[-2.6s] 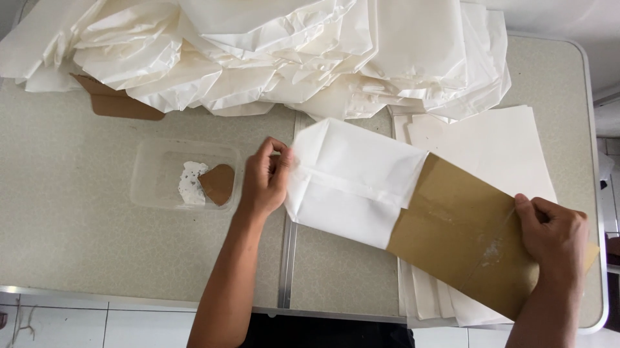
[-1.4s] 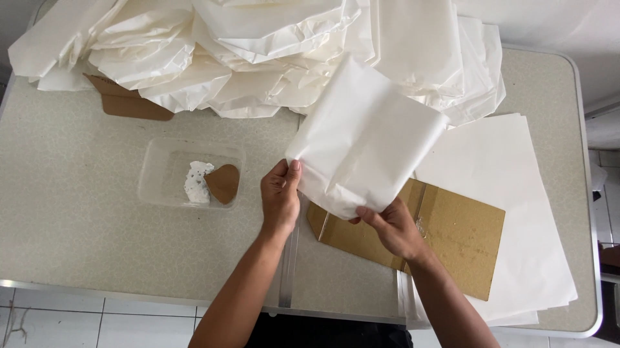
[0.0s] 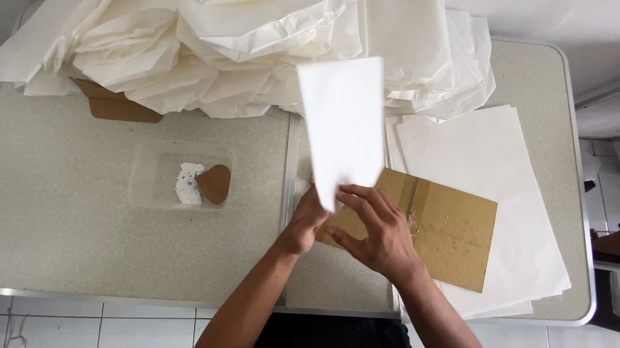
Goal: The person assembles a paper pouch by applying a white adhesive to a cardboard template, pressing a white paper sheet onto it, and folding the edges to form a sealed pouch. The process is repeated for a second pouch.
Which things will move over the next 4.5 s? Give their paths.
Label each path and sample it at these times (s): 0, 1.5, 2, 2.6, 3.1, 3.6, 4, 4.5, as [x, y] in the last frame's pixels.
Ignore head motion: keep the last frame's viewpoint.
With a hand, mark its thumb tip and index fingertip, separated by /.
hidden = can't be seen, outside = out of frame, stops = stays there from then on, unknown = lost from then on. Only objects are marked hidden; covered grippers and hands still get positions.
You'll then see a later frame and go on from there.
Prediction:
white paper pouch: [342, 130] [450, 59] outside outside stops
hinged cardboard template: [417, 222] [417, 222] [417, 222] [417, 222] [412, 234] [397, 230] [402, 237] [425, 266]
white paper sheet: [489, 193] [489, 193] [489, 193] [489, 193] [489, 193] [501, 205] [508, 208] [473, 196]
left hand: [338, 193]/[334, 163] [339, 187]/[332, 144] [292, 127]/[279, 95] [307, 136]/[304, 140] [408, 187]/[411, 173] [423, 158]/[415, 135] [422, 151]/[418, 127] [352, 169]/[344, 167]
right hand: [327, 224]/[336, 195] [434, 150]/[448, 166] [281, 31]/outside [304, 99]/[311, 105] [435, 198]/[458, 178] [401, 211]/[419, 190] [409, 218]/[432, 186] [458, 242]/[469, 238]

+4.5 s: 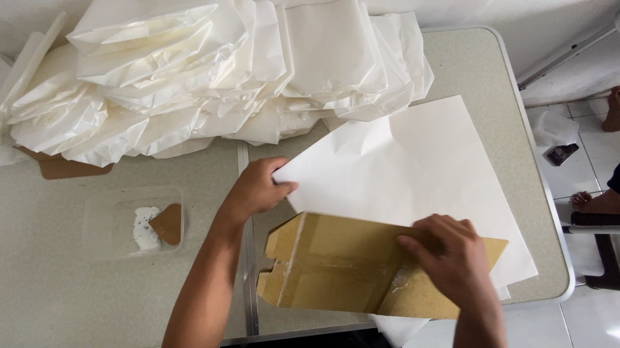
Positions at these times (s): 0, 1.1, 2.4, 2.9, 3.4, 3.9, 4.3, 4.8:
hinged cardboard template: [378, 268] [323, 157] [321, 135] [309, 136] [314, 143] [311, 149] [318, 171] [317, 142]
white paper sheet: [407, 193] [316, 228] [306, 234] [295, 237] [295, 237] [295, 237] [288, 216] [275, 225]
left hand: [293, 186]/[285, 186] [252, 251]/[217, 226] [278, 248]/[274, 222] [275, 185]/[259, 160] [277, 185]/[271, 177] [270, 187]/[262, 176] [271, 183]/[270, 171] [281, 185]/[271, 174]
right hand: [400, 240]/[411, 234] [363, 153]/[363, 141] [363, 134]/[364, 118] [352, 138]/[355, 118] [354, 141]/[356, 123] [355, 149]/[361, 134] [337, 159]/[349, 141] [361, 124]/[357, 115]

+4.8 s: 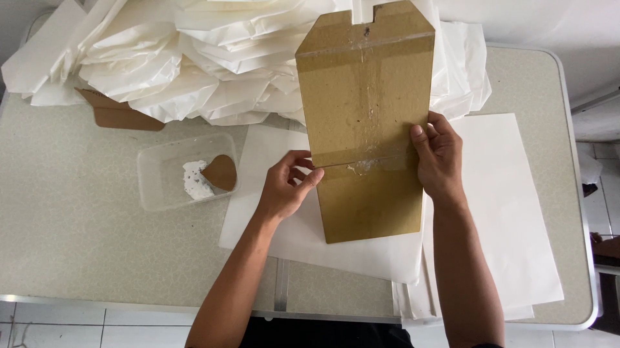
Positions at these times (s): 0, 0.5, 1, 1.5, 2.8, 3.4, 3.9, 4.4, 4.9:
hinged cardboard template: [368, 135] [364, 132] [386, 197] [371, 159] [350, 158] [354, 163] stops
small cardboard glue spreader: [220, 172] [220, 172] [220, 172] [220, 172] [220, 172] [220, 172] [221, 184] [205, 166] [204, 170]
left hand: [324, 172]/[313, 160] [289, 196]/[332, 188] [328, 234]/[354, 198] [326, 200]/[337, 170] [322, 206]/[304, 146] [321, 175]/[302, 144] [318, 178]/[303, 151] [319, 182]/[306, 155] [323, 185]/[309, 155]
right hand: [416, 125]/[412, 116] [444, 119]/[429, 133] [330, 174]/[362, 173] [430, 137]/[453, 111] [400, 119]/[405, 105] [259, 190]/[256, 182] [231, 199]/[236, 180] [225, 167]/[221, 161] [224, 178]/[214, 174]

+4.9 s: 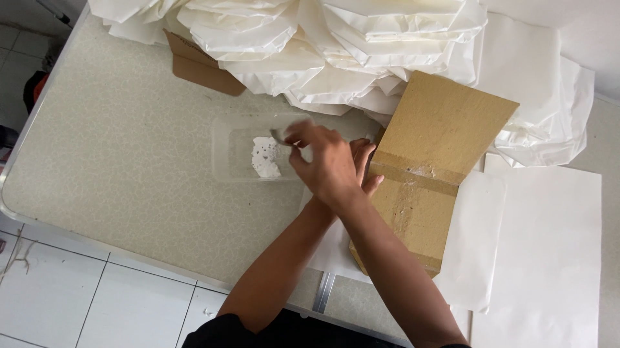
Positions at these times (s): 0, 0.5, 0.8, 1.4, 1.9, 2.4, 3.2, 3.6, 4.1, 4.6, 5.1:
hinged cardboard template: [418, 172] [418, 172] [418, 172] [418, 172] [422, 166] [418, 163] [425, 160] [419, 171] [424, 164] stops
white paper sheet: [402, 228] [402, 228] [402, 228] [402, 228] [414, 217] [412, 214] [414, 213] [423, 228] [419, 228] stops
small cardboard glue spreader: [283, 137] [265, 145] [280, 145] [340, 164] stops
left hand: [382, 183]/[376, 148] [381, 181]/[374, 147] [379, 179]/[374, 148] [393, 170]/[385, 140] [393, 172]/[399, 147] [390, 165]/[395, 139] [404, 162]/[402, 133] [396, 184]/[397, 144] [399, 170]/[403, 133] [397, 152]/[391, 143] [396, 152]/[390, 140]
right hand: [293, 151]/[287, 143] [272, 140]/[261, 135] [287, 143]/[276, 138] [410, 191]/[412, 192] [484, 188]/[504, 164] [507, 177]/[513, 167] [502, 195]/[534, 171] [485, 211]/[534, 174] [486, 215]/[532, 178] [488, 216]/[531, 178] [488, 217]/[530, 183]

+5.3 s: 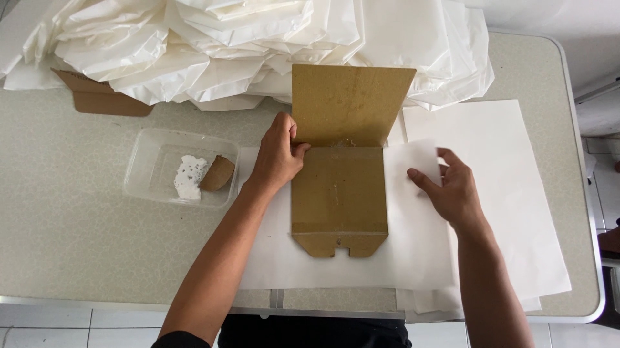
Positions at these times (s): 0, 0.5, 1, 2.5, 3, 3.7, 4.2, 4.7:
hinged cardboard template: [340, 150] [335, 146] [333, 147] [323, 147] [326, 147] [328, 145] [333, 146] [334, 146]
white paper sheet: [346, 217] [340, 216] [337, 218] [326, 219] [326, 219] [346, 218] [338, 219] [337, 217]
small cardboard glue spreader: [218, 173] [218, 173] [218, 173] [169, 158] [152, 164] [337, 148] [353, 156] [360, 169]
left hand: [305, 146]/[291, 137] [306, 147]/[300, 137] [310, 160]/[307, 142] [329, 162]/[306, 140] [328, 166]/[308, 140] [321, 167]/[307, 138] [322, 165]/[309, 138] [334, 182]/[312, 139]
right hand: [408, 172]/[422, 154] [329, 215]/[331, 188] [330, 212]/[331, 182] [193, 147]/[185, 144] [179, 156]/[161, 153] [353, 158]/[340, 153] [357, 164]/[360, 155] [352, 165]/[349, 154]

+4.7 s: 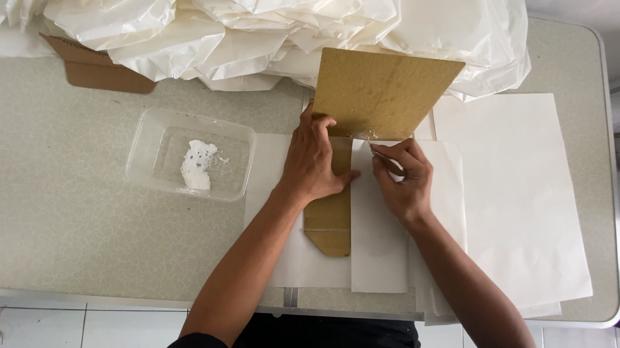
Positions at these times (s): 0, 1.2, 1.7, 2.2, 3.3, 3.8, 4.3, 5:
small cardboard glue spreader: [389, 163] [362, 155] [360, 147] [358, 147] [368, 150] [381, 152] [376, 162] [367, 158]
left hand: [353, 175]/[334, 128] [352, 178]/[332, 124] [339, 168]/[332, 122] [345, 131]/[315, 106] [351, 130]/[316, 101] [349, 141]/[316, 100] [356, 139]/[316, 99] [356, 143]/[319, 102]
right hand: [375, 158]/[373, 146] [365, 165]/[356, 160] [368, 160]/[353, 152] [371, 155]/[355, 152] [370, 157]/[363, 161] [376, 152]/[377, 166] [381, 164]/[388, 170] [372, 158]/[362, 159]

